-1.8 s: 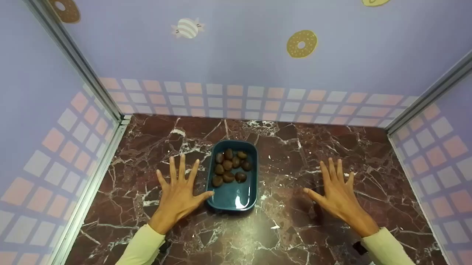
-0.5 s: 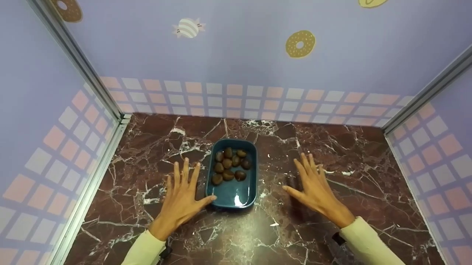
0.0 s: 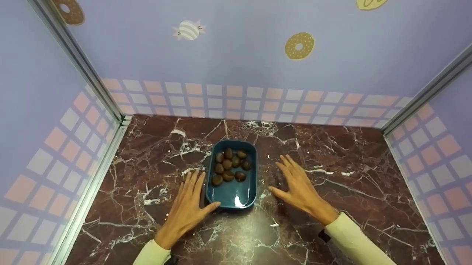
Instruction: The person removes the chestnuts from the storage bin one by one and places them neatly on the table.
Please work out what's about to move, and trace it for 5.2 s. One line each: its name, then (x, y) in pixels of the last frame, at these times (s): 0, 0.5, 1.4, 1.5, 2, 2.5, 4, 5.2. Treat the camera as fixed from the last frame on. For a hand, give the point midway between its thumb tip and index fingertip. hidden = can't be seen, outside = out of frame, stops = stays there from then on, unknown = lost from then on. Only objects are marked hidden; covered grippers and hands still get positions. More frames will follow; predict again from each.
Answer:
left hand: (209, 184) (212, 186) (217, 186) stops
right hand: (271, 172) (251, 176) (234, 177) (234, 177) (234, 178) (234, 178) (228, 177) (233, 177)

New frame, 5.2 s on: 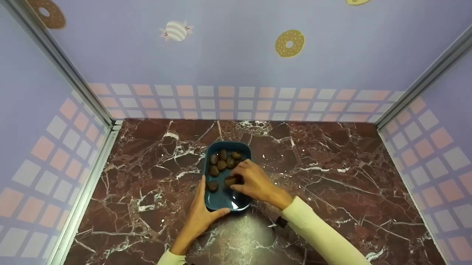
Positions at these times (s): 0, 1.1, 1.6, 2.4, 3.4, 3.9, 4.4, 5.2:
brown chestnut: (229, 181) (258, 180) (272, 178) (278, 175) stops
right hand: (228, 179) (257, 179) (270, 176) (276, 173) (265, 169) (248, 172) (238, 174) (232, 175)

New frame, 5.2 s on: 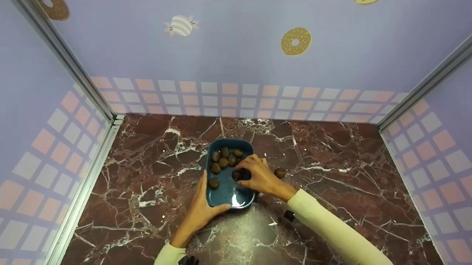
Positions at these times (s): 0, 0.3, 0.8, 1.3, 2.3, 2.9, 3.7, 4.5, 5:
brown chestnut: (237, 174) (237, 174) (237, 177) (236, 175) (249, 178) (257, 177) (269, 178) (280, 177) (287, 176)
right hand: (234, 173) (234, 173) (235, 174) (233, 172) (245, 176) (254, 175) (265, 176) (279, 175) (286, 173)

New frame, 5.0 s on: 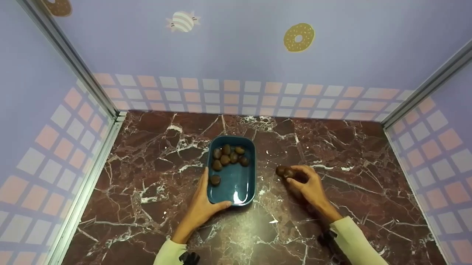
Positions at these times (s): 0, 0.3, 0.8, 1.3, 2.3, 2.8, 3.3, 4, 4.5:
right hand: (287, 171) (290, 171) (293, 169) (293, 169) (291, 164) (275, 162) (259, 164) (243, 168) (229, 171)

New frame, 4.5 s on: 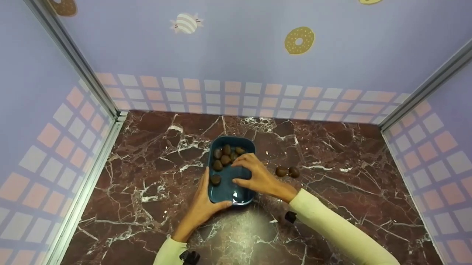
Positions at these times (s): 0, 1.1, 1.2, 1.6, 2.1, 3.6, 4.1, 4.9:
brown chestnut: (215, 180) (215, 180) (215, 180) (215, 179) (216, 179) (256, 172) (274, 173) (302, 171)
right hand: (230, 171) (217, 177) (216, 177) (213, 178) (215, 177) (250, 171) (270, 171) (298, 168)

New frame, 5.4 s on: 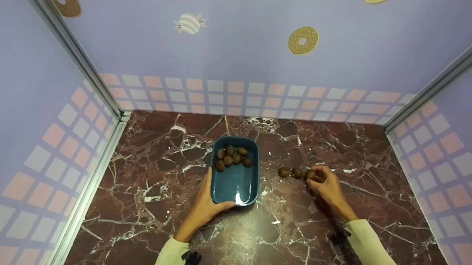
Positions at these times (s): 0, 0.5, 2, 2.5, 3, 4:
right hand: (306, 172) (306, 172) (287, 160) (267, 161) (254, 160) (244, 160)

